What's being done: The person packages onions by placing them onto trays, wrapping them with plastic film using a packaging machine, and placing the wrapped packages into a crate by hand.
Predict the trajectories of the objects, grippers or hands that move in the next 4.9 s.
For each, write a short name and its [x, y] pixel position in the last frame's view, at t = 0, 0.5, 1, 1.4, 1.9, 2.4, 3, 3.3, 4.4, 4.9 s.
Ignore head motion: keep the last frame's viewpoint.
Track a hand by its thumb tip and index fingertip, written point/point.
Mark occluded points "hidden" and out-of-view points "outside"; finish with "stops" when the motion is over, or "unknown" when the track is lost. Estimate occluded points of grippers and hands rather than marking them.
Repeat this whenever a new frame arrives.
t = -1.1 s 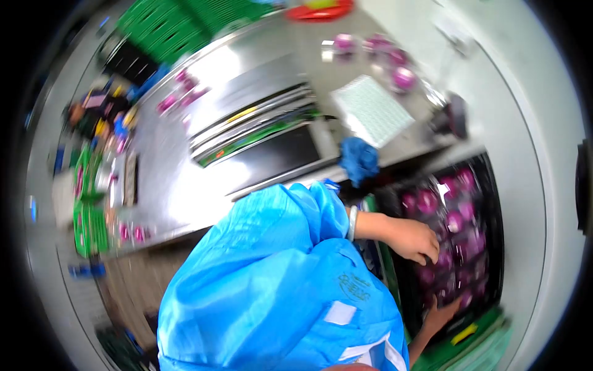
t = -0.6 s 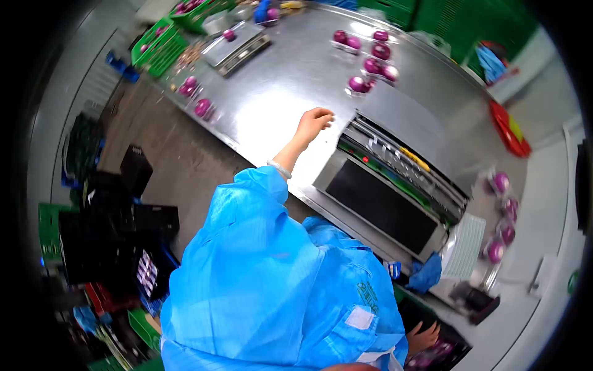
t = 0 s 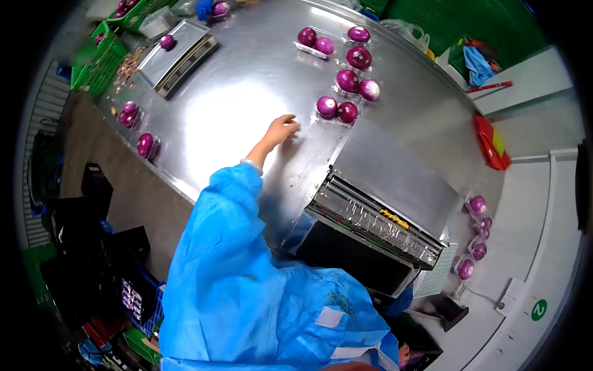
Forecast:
clear tray with two red onions: [336, 109] [299, 116] [397, 185] [415, 201] [413, 197] [413, 197] [402, 241] [366, 267] [354, 296] outside
sheet of clear plastic wrapping film: hidden hidden hidden [397, 235] [395, 237] [436, 182] [412, 246] [376, 272] [362, 304] outside
left hand: [297, 124]/[293, 118] [282, 133]/[281, 122] [368, 195]/[375, 174] [394, 201]/[391, 193] [362, 210]/[352, 212] [419, 153]/[411, 156] [412, 208]/[393, 225] [366, 242]/[346, 251] [381, 288]/[390, 281] outside
right hand: [397, 342]/[408, 341] [402, 338]/[412, 334] [425, 229]/[431, 209] [433, 230]/[440, 217] [425, 252]/[424, 256] [461, 191]/[458, 191] [445, 234]/[430, 238] [404, 270]/[395, 271] [367, 305]/[369, 299] outside

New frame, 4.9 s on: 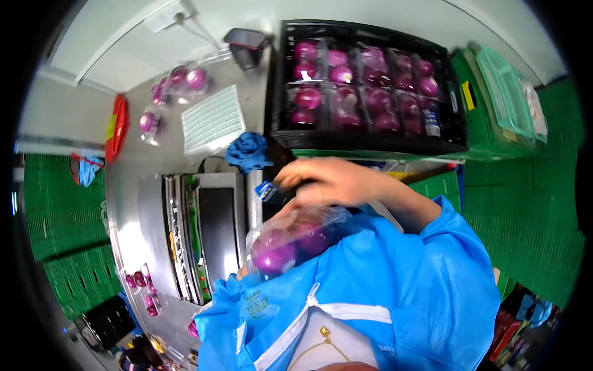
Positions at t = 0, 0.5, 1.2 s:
clear tray with two red onions: [292, 241] [449, 111] [438, 115]
sheet of clear plastic wrapping film: [292, 239] [454, 105] [437, 112]
left hand: [293, 221]/[299, 203] [418, 126]/[427, 120] [410, 138]/[418, 134]
right hand: [295, 207]/[283, 190] [468, 94]/[464, 88] [438, 111]/[448, 97]

